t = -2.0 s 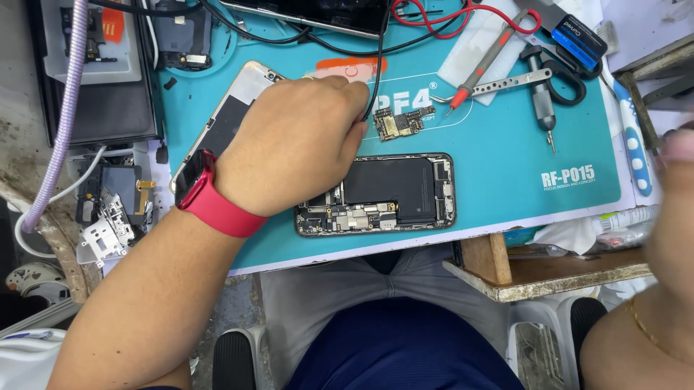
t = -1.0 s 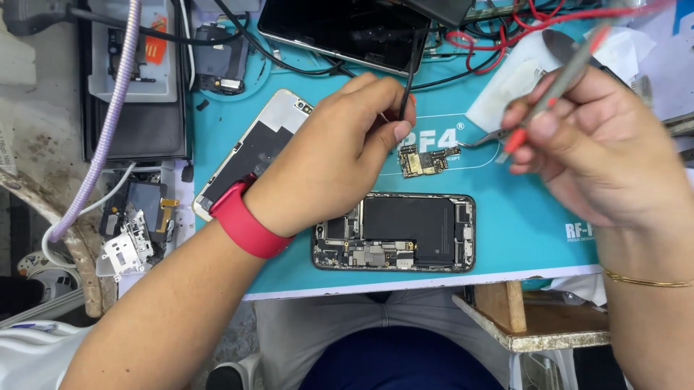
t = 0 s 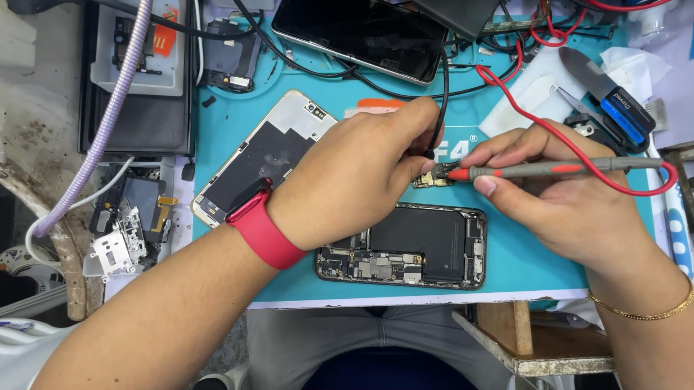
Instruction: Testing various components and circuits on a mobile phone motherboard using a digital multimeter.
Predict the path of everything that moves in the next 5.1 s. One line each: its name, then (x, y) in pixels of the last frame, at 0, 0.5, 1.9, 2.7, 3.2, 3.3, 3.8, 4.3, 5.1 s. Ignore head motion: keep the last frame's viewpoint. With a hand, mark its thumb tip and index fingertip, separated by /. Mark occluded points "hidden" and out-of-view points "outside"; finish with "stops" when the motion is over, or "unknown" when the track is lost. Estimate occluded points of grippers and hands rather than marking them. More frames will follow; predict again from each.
red and grey multimeter probe: (548, 169) (543, 175) (541, 173) (589, 184) (555, 176) (548, 173) (541, 173) stops
black multimeter probe: (432, 146) (430, 151) (428, 151) (521, 162) (479, 140) (450, 144) (429, 154) stops
left hand: (428, 160)/(418, 150) (422, 165)/(419, 150) (419, 166)/(415, 151) (469, 180)/(480, 171) (438, 171)/(449, 156) (413, 162)/(428, 151) (418, 165)/(419, 147) stops
right hand: (483, 178)/(503, 171) (478, 186)/(493, 176) (478, 184)/(490, 174) (514, 189)/(528, 178) (489, 184)/(505, 179) (480, 182)/(494, 176) (474, 182)/(486, 177) stops

